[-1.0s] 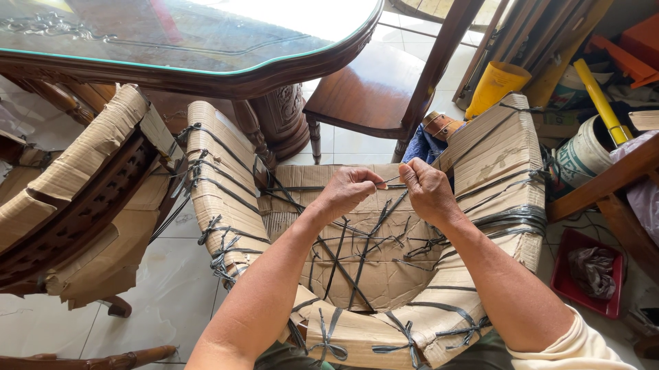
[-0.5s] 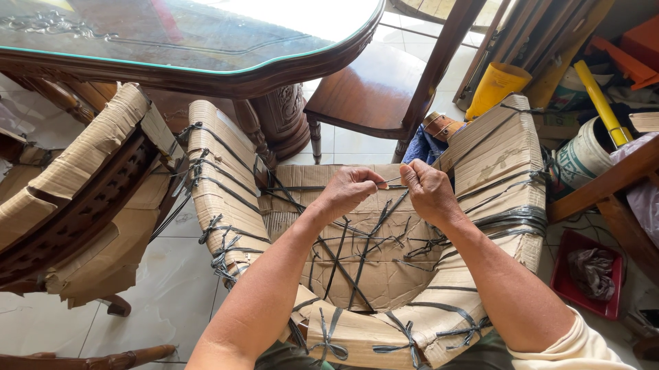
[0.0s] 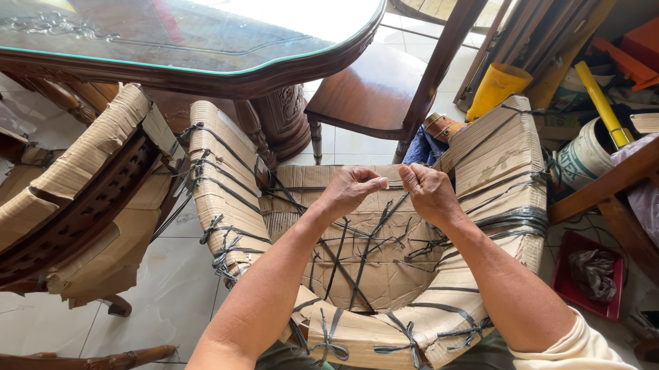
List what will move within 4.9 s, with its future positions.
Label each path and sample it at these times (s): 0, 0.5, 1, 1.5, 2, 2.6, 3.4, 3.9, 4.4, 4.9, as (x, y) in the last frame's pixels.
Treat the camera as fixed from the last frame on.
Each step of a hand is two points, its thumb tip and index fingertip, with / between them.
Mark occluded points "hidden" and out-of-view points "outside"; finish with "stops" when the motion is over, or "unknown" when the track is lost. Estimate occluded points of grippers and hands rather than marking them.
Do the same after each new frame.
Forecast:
right hand: (402, 166)/(405, 190) (404, 165)/(406, 189) (404, 166)/(407, 189) (405, 166)/(408, 189) (406, 166)/(408, 187) (412, 164)/(414, 176) (414, 165)/(413, 184) stops

